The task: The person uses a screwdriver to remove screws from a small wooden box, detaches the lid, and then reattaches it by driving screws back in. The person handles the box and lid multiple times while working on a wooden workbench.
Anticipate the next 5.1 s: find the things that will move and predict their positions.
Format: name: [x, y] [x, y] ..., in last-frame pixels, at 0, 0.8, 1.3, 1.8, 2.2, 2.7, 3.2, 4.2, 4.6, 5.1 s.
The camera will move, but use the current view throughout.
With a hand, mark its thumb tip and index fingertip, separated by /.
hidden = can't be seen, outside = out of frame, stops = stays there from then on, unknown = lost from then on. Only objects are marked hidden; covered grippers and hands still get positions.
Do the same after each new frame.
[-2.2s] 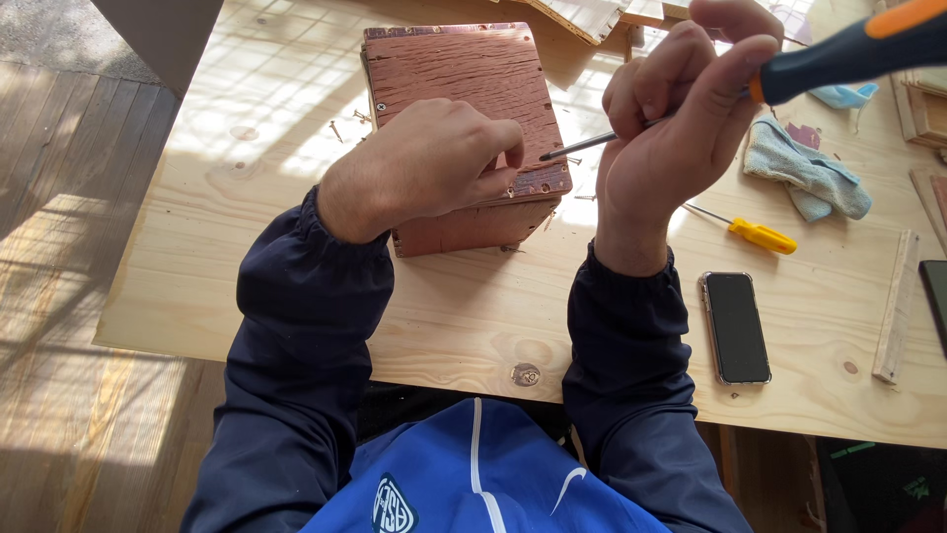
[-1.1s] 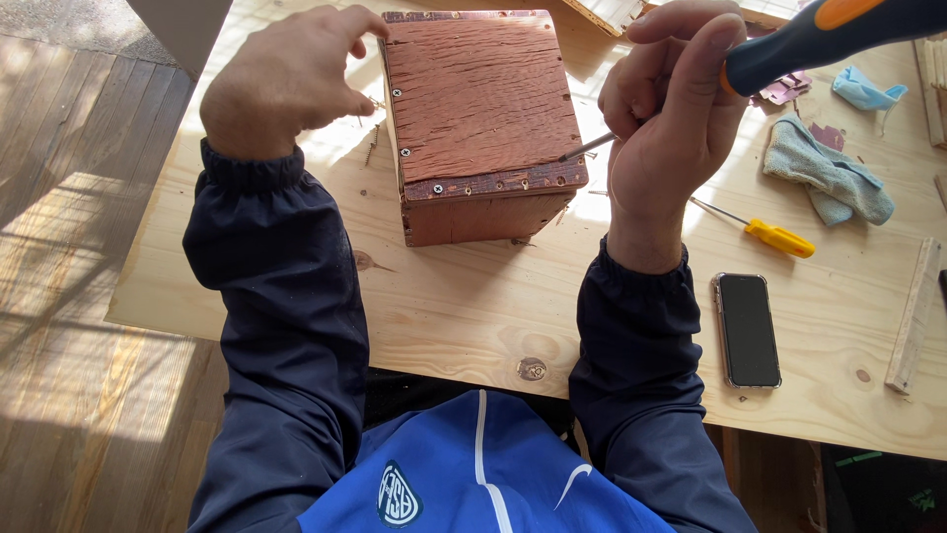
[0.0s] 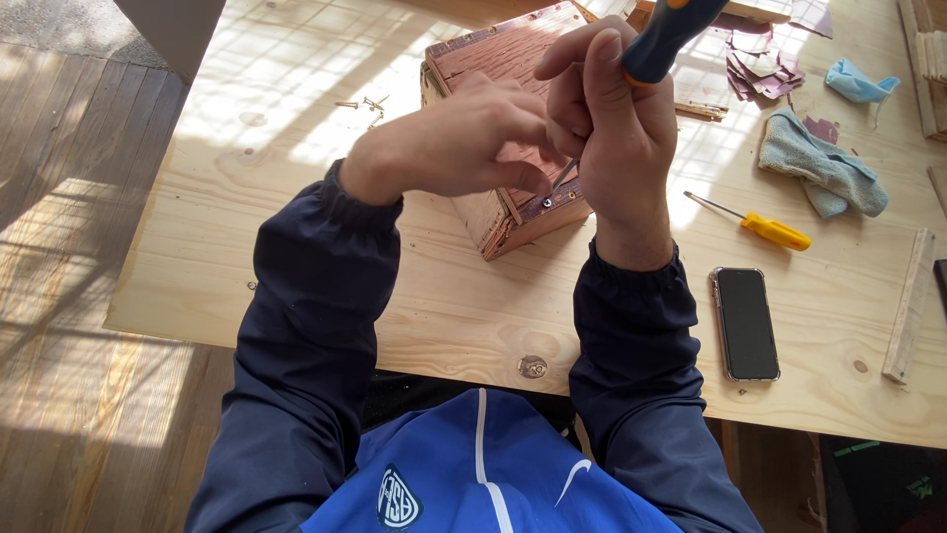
dark blue and orange screwdriver: [636, 77] [688, 63] [672, 70] [668, 92] [638, 65] [623, 67] [635, 78] [630, 86] [638, 79] [643, 86]
left hand: [550, 191]/[571, 169] [565, 195]/[554, 194] [562, 202]/[550, 196] [569, 200]/[570, 196] [572, 204]/[562, 197] [567, 207]/[542, 184] [568, 213]/[561, 188] [565, 212]/[559, 188] [569, 216]/[546, 185] [569, 214]/[547, 192]
right hand: [609, 40]/[547, 76] [681, 24]/[675, 43] [686, 60]/[663, 49] [742, 56]/[632, 99] [670, 48]/[621, 27] [630, 54]/[664, 9] [699, 63]/outside [685, 80]/[683, 7] [702, 69]/outside [701, 74]/outside

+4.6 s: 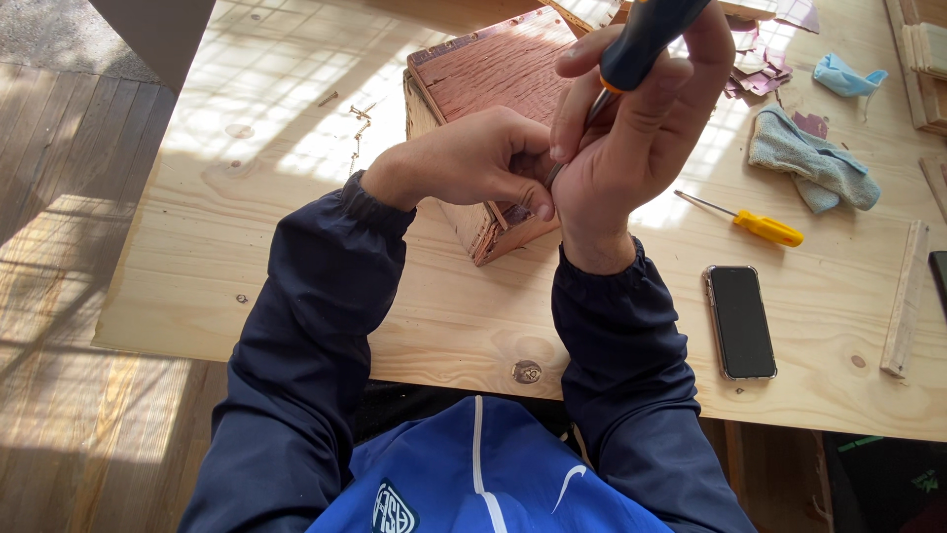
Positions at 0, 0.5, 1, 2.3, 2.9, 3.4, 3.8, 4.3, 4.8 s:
dark blue and orange screwdriver: [614, 81] [621, 88] [625, 81] [620, 83] [664, 89] [651, 78] [641, 77] [661, 78] [643, 72]
left hand: [556, 220]/[532, 189] [555, 218]/[533, 196] [557, 217]/[537, 195] [553, 212]/[509, 173] [560, 220]/[520, 186] [558, 215]/[552, 206] [554, 209]/[561, 209] [557, 210]/[519, 178] [550, 208]/[565, 209]
right hand: [677, 69]/outside [678, 75]/outside [698, 63]/outside [664, 70]/[694, 9] [661, 82]/[689, 57] [735, 85]/[679, 11] [719, 55]/outside [680, 63]/[680, 11] [686, 55]/[673, 26]

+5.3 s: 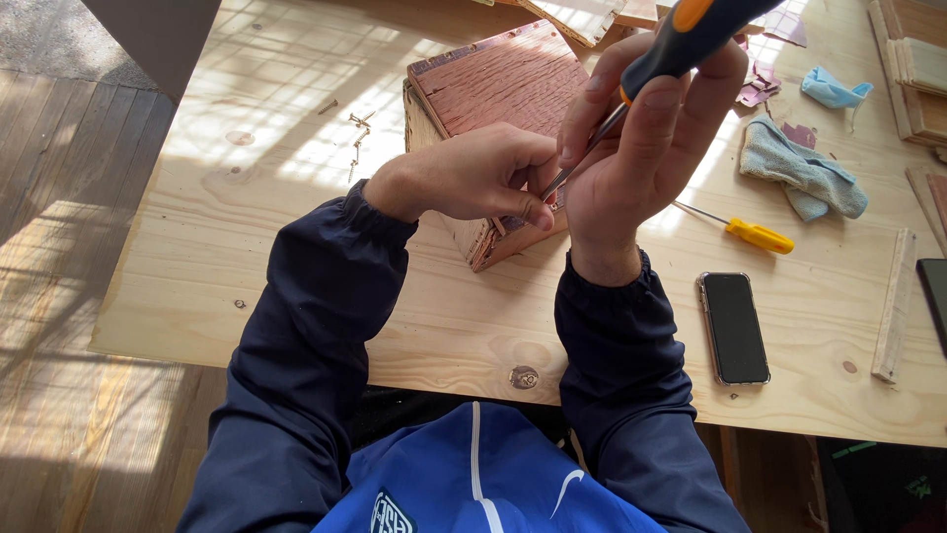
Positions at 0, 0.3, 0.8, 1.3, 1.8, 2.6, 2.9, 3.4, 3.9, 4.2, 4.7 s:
reddish wooden box: [500, 136] [500, 136] [500, 136] [500, 136] [500, 136] [500, 136] [500, 136] [500, 136] [502, 143] [504, 156] [500, 159]
dark blue and orange screwdriver: [632, 92] [642, 85] [641, 81] [644, 74] [642, 66] [804, 84] [690, 73] [650, 74] [653, 54] [660, 50] [698, 46]
left hand: [552, 226]/[526, 194] [554, 215]/[514, 185] [552, 212]/[517, 190] [552, 219]/[546, 214] [548, 220]/[550, 217] [526, 213]/[508, 191] [405, 53]/[388, 74] [378, 91]/[366, 95] [397, 81]/[426, 76] [394, 120]/[425, 86] [444, 199]/[426, 109]
right hand: [668, 80]/[662, 43] [687, 71]/[657, 43] [671, 80]/[673, 36] [656, 71]/[686, 17] [656, 70]/[682, 25] [858, 116]/[854, 13] [746, 59]/[671, 79] [697, 59]/[654, 32] [691, 49]/[659, 32] [703, 43]/[664, 44] [765, 28]/[687, 66]

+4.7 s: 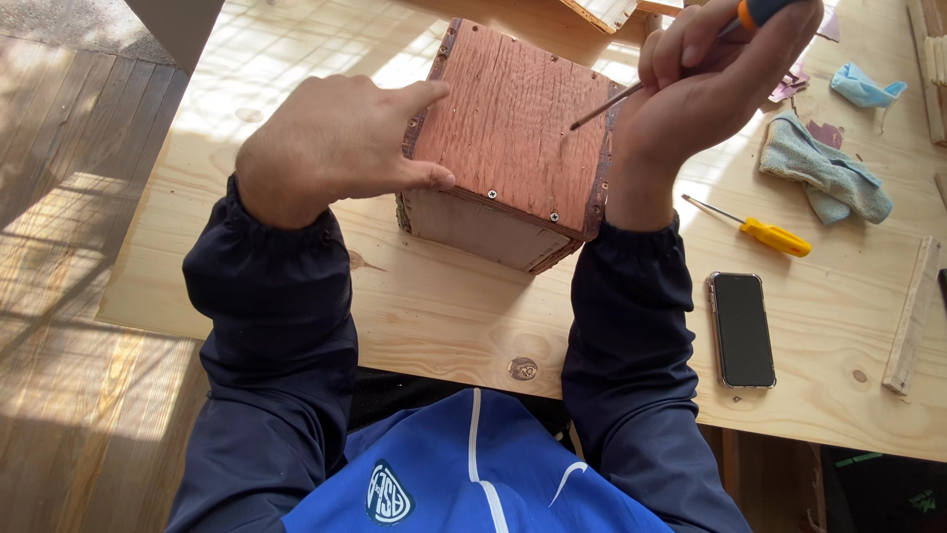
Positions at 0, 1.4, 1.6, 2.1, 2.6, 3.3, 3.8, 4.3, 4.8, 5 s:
reddish wooden box: [511, 144] [529, 129] stops
dark blue and orange screwdriver: [725, 30] [689, 45] [705, 50] [706, 55] [699, 64] [712, 74] [696, 78] [687, 64] [719, 25] [690, 46]
left hand: [453, 184]/[438, 90] [604, 174]/[597, 176] [606, 177]/[591, 182] [600, 181]/[589, 182] [610, 164]/[612, 166] [615, 172]/[619, 173] [622, 184]/[598, 172] [619, 178]/[595, 167] [607, 173]/[620, 167] [613, 174]/[606, 166]
right hand: [799, 10]/[712, 51] outside outside [737, 3]/outside [761, 13]/outside [802, 29]/outside [799, 27]/outside [772, 24]/outside [708, 15]/outside [753, 15]/outside

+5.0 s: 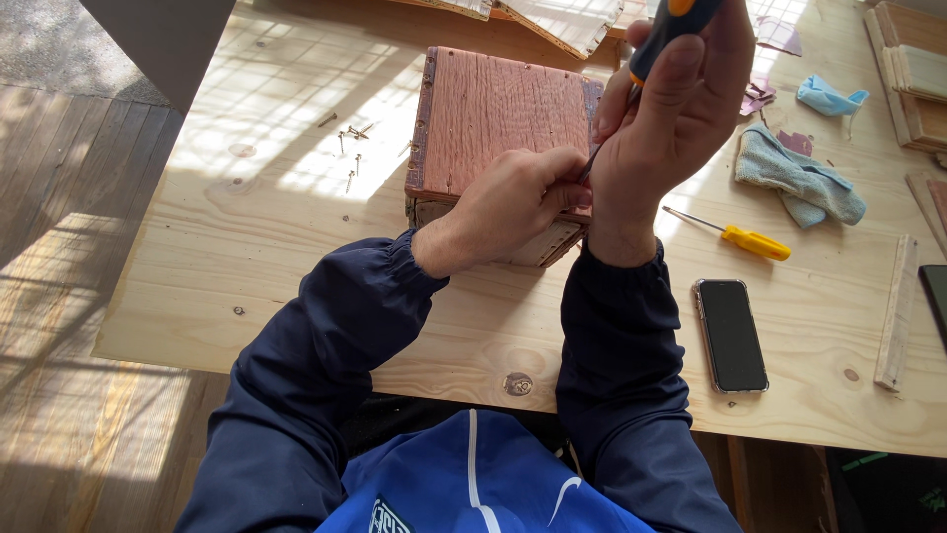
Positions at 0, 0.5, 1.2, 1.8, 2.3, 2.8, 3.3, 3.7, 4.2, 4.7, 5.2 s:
dark blue and orange screwdriver: [641, 74] [658, 65] [662, 68] [633, 79] [654, 88] [628, 84] [648, 79] [662, 65] [655, 96] [661, 75] [666, 75]
left hand: [587, 192]/[581, 184] [587, 198]/[569, 191] [561, 193]/[593, 188] [582, 195]/[571, 187] [583, 191]/[594, 184] [590, 195]/[571, 184] [579, 190]/[584, 187] [588, 197]/[576, 188] stops
right hand: [692, 45]/outside [647, 43]/[698, 3] [644, 39]/[716, 0] [677, 55]/outside [722, 63]/[712, 6] [695, 51]/outside [697, 49]/outside [683, 47]/[706, 3] [710, 77]/[719, 1] [684, 45]/outside [683, 36]/outside

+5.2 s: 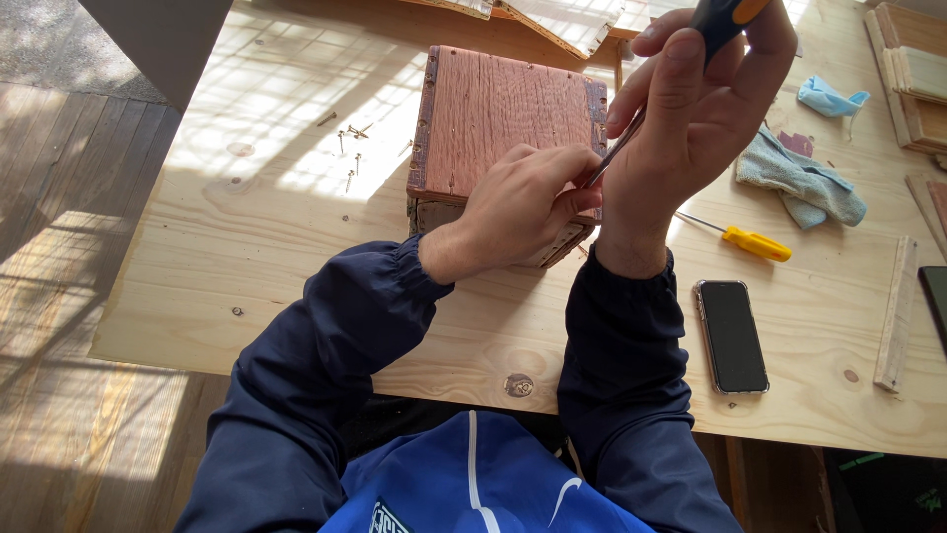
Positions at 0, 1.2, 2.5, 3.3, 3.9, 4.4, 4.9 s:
dark blue and orange screwdriver: [673, 74] [663, 72] [651, 75] [677, 77] [681, 60] [687, 72] [681, 72]
left hand: [595, 193]/[591, 185] [586, 195]/[580, 191] [592, 199]/[569, 189] [603, 200]/[571, 190] [597, 200]/[581, 194] [586, 198]/[594, 199] [595, 202]/[590, 203]
right hand: [692, 35]/outside [672, 38]/[708, 1] [671, 44]/[715, 2] [675, 33]/[725, 1] [683, 31]/outside [707, 34]/[731, 5] [707, 36]/[730, 0]

